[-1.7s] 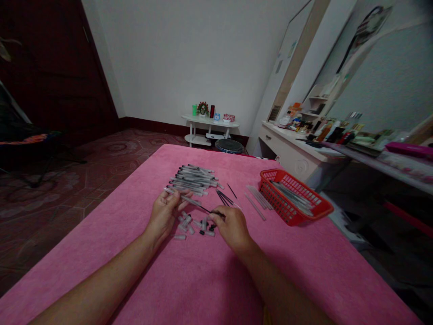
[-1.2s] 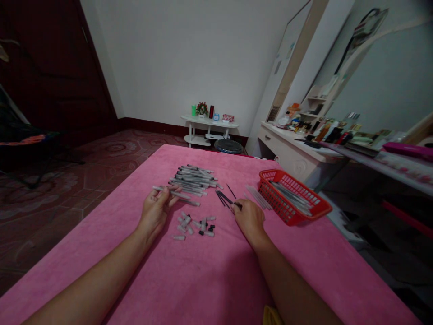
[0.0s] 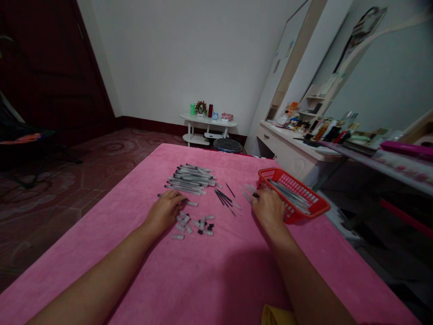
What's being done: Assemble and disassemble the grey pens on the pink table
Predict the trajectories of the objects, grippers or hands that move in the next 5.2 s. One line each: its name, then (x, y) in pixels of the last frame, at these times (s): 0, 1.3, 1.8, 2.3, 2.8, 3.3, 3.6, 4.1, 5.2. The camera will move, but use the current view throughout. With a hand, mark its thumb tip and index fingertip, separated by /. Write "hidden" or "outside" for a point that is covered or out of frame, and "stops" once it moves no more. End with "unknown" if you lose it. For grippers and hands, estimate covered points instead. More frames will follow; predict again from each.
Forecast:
grey pen: (177, 200) (168, 193) (190, 201) (189, 201) (189, 201) (189, 202) (189, 201) (190, 202) (179, 198)
translucent pen cap: (192, 204) (210, 214) hidden hidden hidden hidden hidden hidden hidden
left hand: (182, 205)/(189, 202) (169, 187)/(169, 188) (184, 194)/(179, 194) (184, 195)/(179, 194) (183, 195)/(179, 194) (184, 195)/(179, 195) (184, 195)/(179, 195) (184, 195)/(179, 195) (173, 189)/(169, 194)
right hand: (254, 197)/(254, 197) (213, 215)/(211, 214) (211, 208)/(211, 221) (207, 212)/(207, 221) (207, 215)/(206, 216) (208, 215)/(207, 217) (208, 213)/(207, 219) (208, 211)/(206, 218) (201, 221)/(204, 218)

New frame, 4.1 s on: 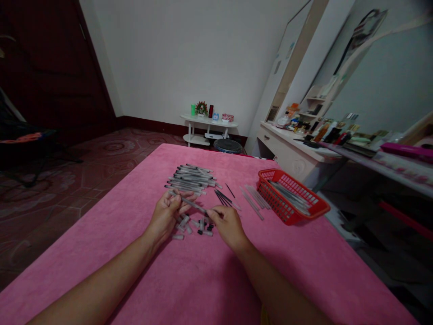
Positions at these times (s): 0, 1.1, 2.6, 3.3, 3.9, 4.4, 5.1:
grey pen: (189, 202) (179, 198) (243, 194) hidden hidden hidden hidden
grey pen: hidden hidden hidden (175, 201) (189, 207) (190, 214) (178, 188)
translucent pen cap: hidden hidden hidden (191, 204) (209, 214) (206, 217) (208, 210)
left hand: (184, 195)/(179, 195) (173, 189)/(169, 194) (189, 200)/(189, 187) (183, 202)/(187, 201) (197, 217)/(204, 212) (195, 219)/(201, 220) (183, 192)/(178, 194)
right hand: (208, 212)/(206, 218) (200, 221)/(204, 218) (247, 198)/(246, 196) (240, 200)/(238, 197) (208, 211)/(211, 225) (209, 218)/(208, 229) (215, 213)/(208, 208)

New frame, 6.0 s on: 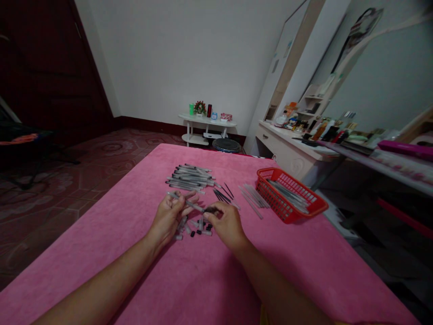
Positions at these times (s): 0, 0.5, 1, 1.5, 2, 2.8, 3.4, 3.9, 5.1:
grey pen: (189, 203) (189, 203) (188, 202) (188, 203) (177, 198) (162, 192) (184, 200) (240, 192) hidden
left hand: (187, 195)/(181, 197) (187, 197)/(181, 197) (186, 196)/(180, 196) (187, 197)/(181, 197) (179, 192)/(175, 194) (164, 186)/(163, 190) (185, 195)/(179, 195) unknown
right hand: (206, 214)/(205, 215) (205, 212)/(204, 218) (205, 213)/(204, 216) (205, 212)/(204, 219) (208, 216)/(208, 215) (234, 200)/(232, 202) (212, 209)/(211, 204) (244, 197)/(242, 196) (209, 214)/(207, 205)

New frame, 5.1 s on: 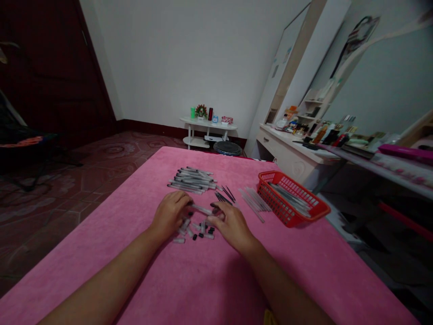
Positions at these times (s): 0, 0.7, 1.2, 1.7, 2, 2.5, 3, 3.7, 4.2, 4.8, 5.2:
grey pen: (193, 207) (190, 213) (190, 213) (182, 207) (174, 190) (189, 203) (191, 205) stops
left hand: (188, 207)/(192, 205) (196, 223)/(204, 219) (198, 220)/(200, 220) (185, 205)/(184, 212) (180, 193)/(179, 192) (184, 196)/(181, 194) (188, 200)/(185, 199) stops
right hand: (212, 217)/(210, 208) (208, 223)/(207, 230) (213, 218)/(208, 221) (215, 214)/(210, 215) (217, 214)/(212, 210) (214, 214)/(210, 213) (210, 213)/(209, 223) (212, 212)/(212, 222) (211, 215)/(211, 216) (210, 217)/(210, 212) (213, 216)/(210, 219)

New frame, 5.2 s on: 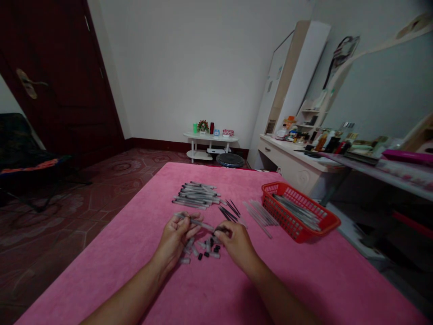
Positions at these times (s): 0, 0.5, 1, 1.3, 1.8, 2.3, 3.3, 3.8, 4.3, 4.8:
grey pen: (197, 223) (195, 222) (184, 216) (176, 212) (193, 221) (246, 210) hidden hidden hidden hidden
grey pen: hidden hidden hidden hidden hidden hidden (187, 218) (199, 227) (198, 235) (177, 208)
black pen refill: hidden hidden (204, 222) (235, 213) hidden hidden hidden hidden hidden hidden
translucent pen cap: hidden hidden hidden hidden hidden hidden (201, 220) (216, 233) (212, 239) (231, 226)
left hand: (192, 217)/(188, 216) (191, 217)/(188, 216) (184, 212)/(181, 213) (174, 207)/(173, 211) (188, 215)/(187, 215) (188, 213)/(193, 207) (187, 219)/(190, 218) (203, 234)/(208, 230) (202, 241)/(206, 241) (182, 212)/(185, 213)
right hand: (218, 233)/(215, 236) (217, 231)/(214, 234) (224, 227)/(223, 231) (247, 215)/(247, 220) (226, 224)/(224, 223) (251, 214)/(251, 216) (227, 229)/(224, 229) (217, 232)/(219, 244) (215, 240)/(217, 251) (231, 226)/(232, 224)

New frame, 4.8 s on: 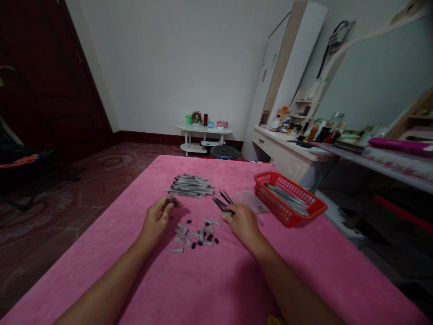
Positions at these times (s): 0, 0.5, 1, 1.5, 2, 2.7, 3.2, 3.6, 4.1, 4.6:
grey pen: (168, 200) (184, 208) (190, 213) (190, 214) (189, 214) (190, 215) (183, 211) (168, 203) (192, 214) (247, 205)
black pen refill: hidden hidden hidden hidden hidden hidden hidden (205, 211) (215, 209) (215, 209)
left hand: (174, 203)/(177, 205) (183, 206)/(179, 204) (188, 209)/(183, 207) (188, 210)/(183, 208) (188, 210)/(183, 208) (188, 210)/(183, 208) (183, 206)/(180, 206) (170, 200)/(167, 202) (194, 214)/(189, 211) (222, 253)/(233, 234)
right hand: (225, 215)/(225, 213) (209, 219)/(207, 223) (207, 225)/(206, 226) (206, 225)/(207, 228) (205, 224)/(206, 227) (207, 224)/(207, 230) (203, 233)/(207, 230) (226, 220)/(225, 222) (206, 227)/(205, 231) (252, 208)/(256, 207)

